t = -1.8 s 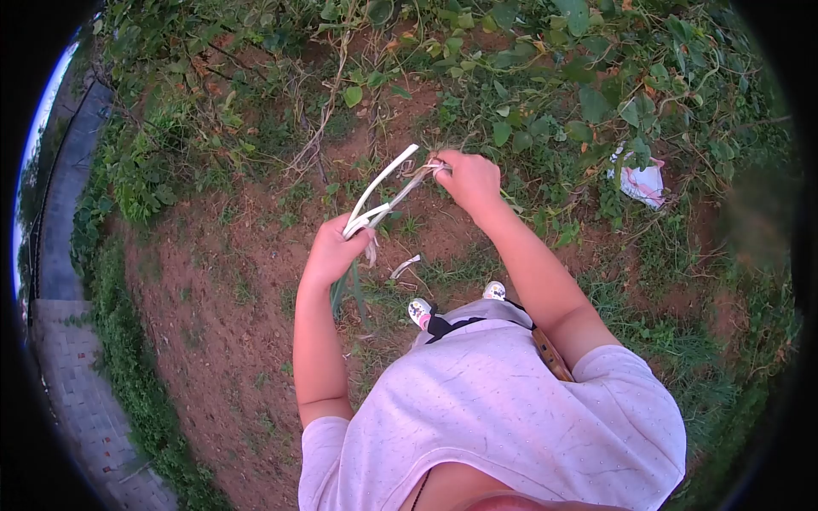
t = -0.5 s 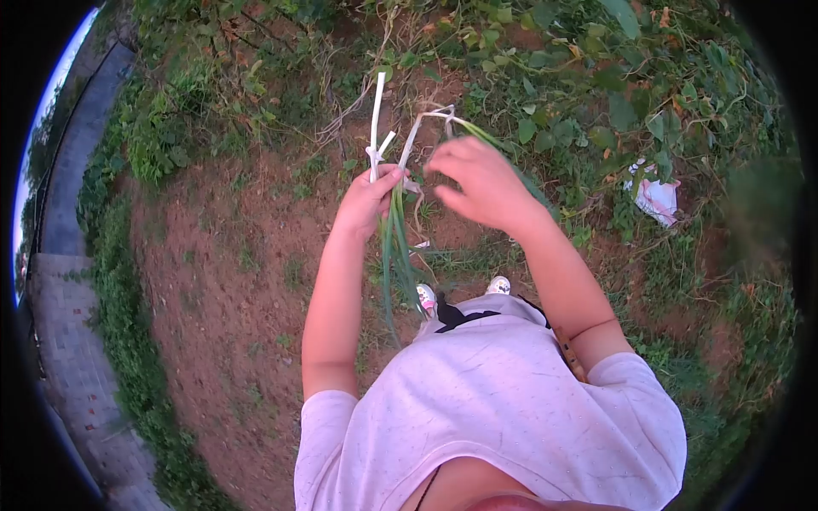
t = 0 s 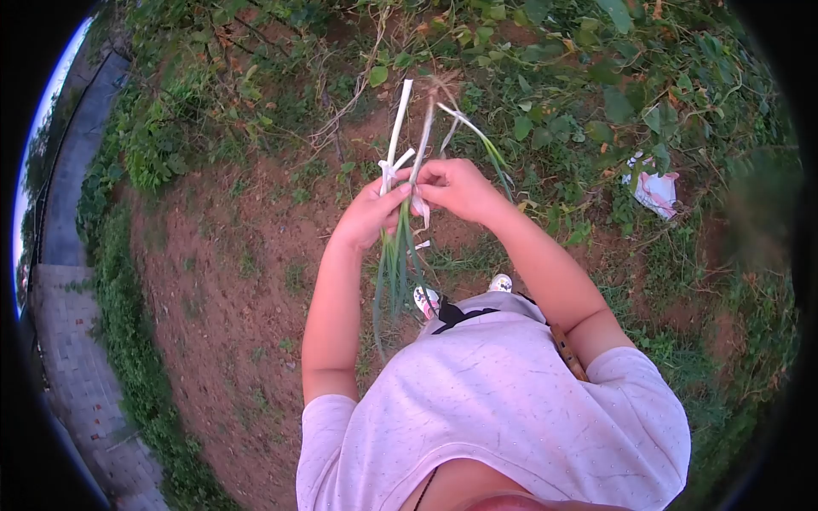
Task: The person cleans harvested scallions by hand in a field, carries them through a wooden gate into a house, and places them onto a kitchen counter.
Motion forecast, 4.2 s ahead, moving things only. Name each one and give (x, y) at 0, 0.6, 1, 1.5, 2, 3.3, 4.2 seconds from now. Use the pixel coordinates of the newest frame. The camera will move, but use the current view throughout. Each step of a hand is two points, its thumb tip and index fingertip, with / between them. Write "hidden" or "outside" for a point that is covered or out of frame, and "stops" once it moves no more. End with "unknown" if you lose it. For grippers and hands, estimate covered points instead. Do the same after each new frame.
bunch of scallions: (397, 198) (393, 206) (404, 198) (389, 196) (393, 196) (388, 215) (388, 220)
left hand: (406, 186)/(412, 174) (415, 209)/(420, 194) (423, 193)/(428, 183) (408, 190)/(418, 180) (412, 190)/(423, 181) (403, 222)/(418, 192) (401, 231)/(420, 201)
right hand: (418, 189)/(419, 189) (497, 117)/(502, 114) (426, 175)/(432, 178) (466, 142)/(465, 142) (426, 181)/(427, 168) (422, 187)/(430, 169) (426, 195)/(421, 182)

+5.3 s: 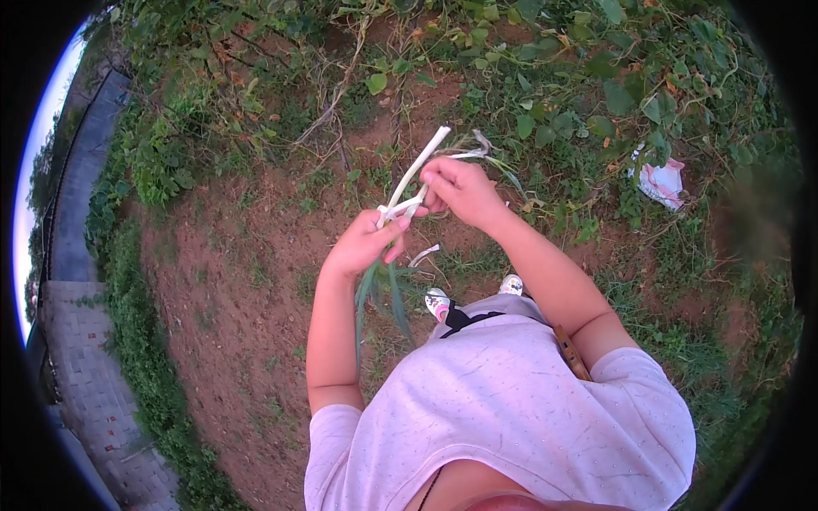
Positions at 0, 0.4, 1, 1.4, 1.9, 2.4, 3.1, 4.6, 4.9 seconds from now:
bunch of scallions: (386, 225) (377, 235) (390, 256) (397, 237) (377, 228) (363, 220) (386, 225) (353, 236) (351, 231)
left hand: (408, 218)/(421, 217) (397, 230)/(411, 215) (410, 258)/(422, 237) (418, 228)/(425, 213) (395, 209)/(403, 223) (387, 211)/(383, 213) (415, 225)/(411, 224) (373, 229)/(374, 239) (372, 220)/(374, 231)
right hand: (427, 178)/(424, 182) (448, 151)/(444, 182) (440, 158)/(431, 168) (418, 185)/(417, 190) (446, 175)/(441, 178) (457, 170)/(454, 149) (439, 175)/(447, 174) (441, 199)/(442, 206) (434, 188)/(429, 192)

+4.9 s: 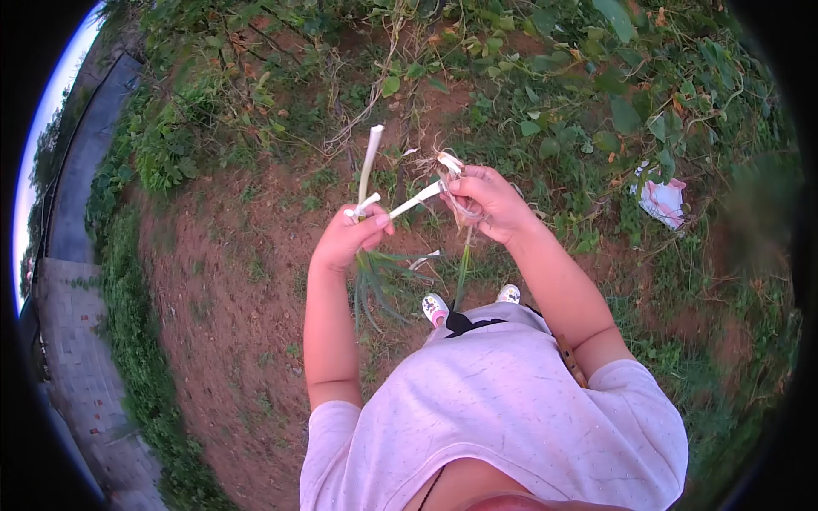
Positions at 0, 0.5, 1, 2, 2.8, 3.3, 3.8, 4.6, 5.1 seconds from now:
bunch of scallions: (364, 224) (376, 213) (361, 214) (418, 195) (415, 202) (408, 210) (398, 218) (353, 211) (329, 211)
phone in brown patterned case: (574, 364) (576, 366) (572, 361) (572, 347) (573, 346) (572, 352) (570, 358) (573, 354) (575, 351)
left hand: (385, 214)/(385, 226) (397, 204)/(395, 211) (383, 198)/(375, 210) (439, 184)/(443, 188) (439, 197)/(435, 197) (433, 203)/(430, 203) (423, 215)/(421, 213) (375, 201)/(378, 206) (344, 198)/(348, 202)
right hand: (449, 186)/(444, 190) (451, 186)/(444, 157) (500, 133)/(473, 128) (458, 157)/(456, 171) (456, 151)/(452, 162) (451, 167)/(452, 173) (506, 142)/(506, 149) (454, 196)/(451, 193) (479, 150)/(471, 123)

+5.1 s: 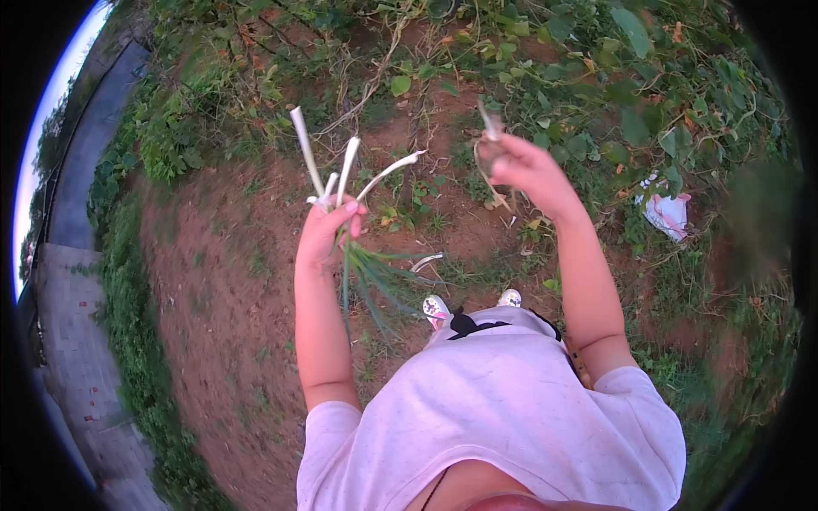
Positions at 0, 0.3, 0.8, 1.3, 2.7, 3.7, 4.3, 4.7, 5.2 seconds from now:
bunch of scallions: (339, 217) (390, 212) (428, 213) (415, 181) (422, 197) (410, 192) (420, 204) (394, 200) (371, 184)
left hand: (355, 204)/(359, 208) (409, 198)/(416, 201) (441, 201)/(449, 205) (441, 161)/(435, 159) (447, 185)/(449, 187) (431, 185)/(436, 183) (450, 194)/(454, 182) (393, 161)/(404, 163) (357, 134)/(374, 135)
right hand: (496, 163)/(488, 134) (450, 176)/(443, 173) (459, 173)/(446, 175) (443, 189)/(445, 183) (458, 165)/(457, 166) (471, 161)/(473, 148) (455, 173)/(455, 180) (463, 172)/(463, 158) (454, 169)/(455, 168)

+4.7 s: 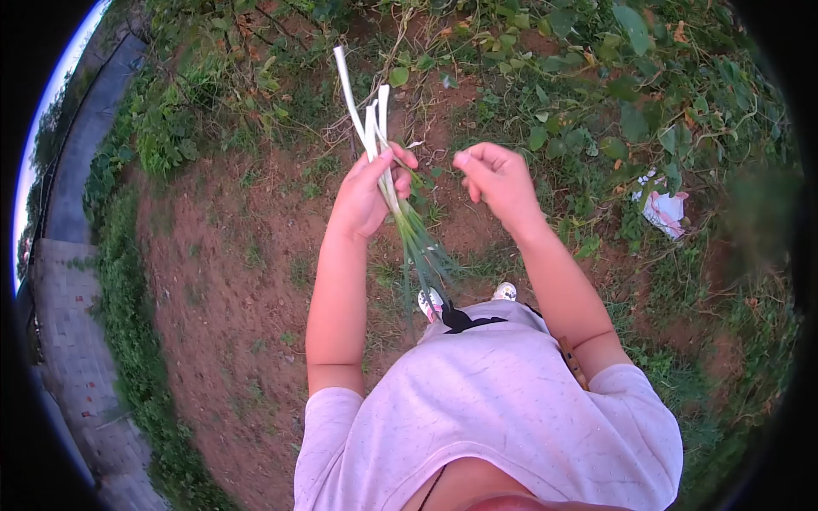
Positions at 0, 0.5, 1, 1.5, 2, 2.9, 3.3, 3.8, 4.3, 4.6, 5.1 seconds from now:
bunch of scallions: (389, 189) (365, 173) (288, 196) (251, 195) (232, 174) (195, 199) (208, 201) (191, 215) (200, 208) (192, 215) (176, 241)
phone in brown patterned case: (574, 365) (572, 367) (570, 365) (570, 364) (570, 351) (569, 351) (561, 365) (557, 366) (544, 364) (531, 359) (487, 359)
left hand: (388, 149)/(400, 152) (352, 121)/(369, 123) (216, 180)/(255, 189) (184, 179)/(214, 189) (176, 158)/(196, 169) (142, 197)/(156, 200) (154, 189)/(168, 197) (139, 208)/(152, 215) (147, 197)/(160, 207) (143, 208)/(154, 216) (130, 239)/(141, 245)
right hand: (460, 161)/(460, 148) (451, 159)/(452, 158) (423, 183)/(404, 182) (436, 199)/(428, 221) (415, 219)/(411, 213) (431, 178)/(429, 179) (412, 185)/(407, 145) (455, 172)/(450, 183) (397, 236)/(387, 200) (368, 243)/(373, 242) (334, 215)/(318, 179)

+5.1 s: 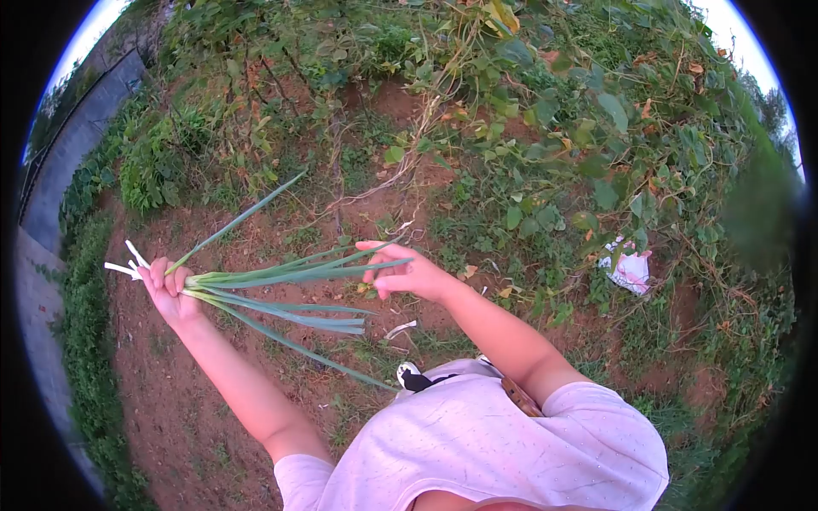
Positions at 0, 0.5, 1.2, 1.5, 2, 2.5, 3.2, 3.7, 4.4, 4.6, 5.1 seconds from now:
bunch of scallions: (192, 284) (176, 300) (172, 303) (181, 304) (193, 301) (210, 283) (539, 317) (627, 304) (640, 267) (634, 225) (568, 228)
phone in brown patterned case: (520, 397) (499, 395) (488, 400) (497, 400) (476, 403) (457, 417) (464, 398) (633, 332) (651, 288) (648, 259) (581, 280)
left hand: (139, 267)/(152, 277) (127, 283)/(141, 292) (128, 285)/(143, 294) (134, 281)/(152, 290) (145, 280)/(164, 292) (166, 259)/(186, 279) (551, 341)/(542, 332) (631, 319)/(628, 317) (645, 282)/(650, 269) (645, 242)/(639, 227) (582, 225)/(550, 192)
right hand: (378, 281)/(361, 246) (351, 285)/(345, 271) (343, 288)/(346, 283) (364, 265)/(366, 269) (319, 295)/(310, 261) (365, 273)/(364, 276) (479, 270)/(473, 277) (534, 258)/(530, 267) (579, 223)/(575, 237) (645, 189)/(643, 192) (710, 147)/(706, 151)

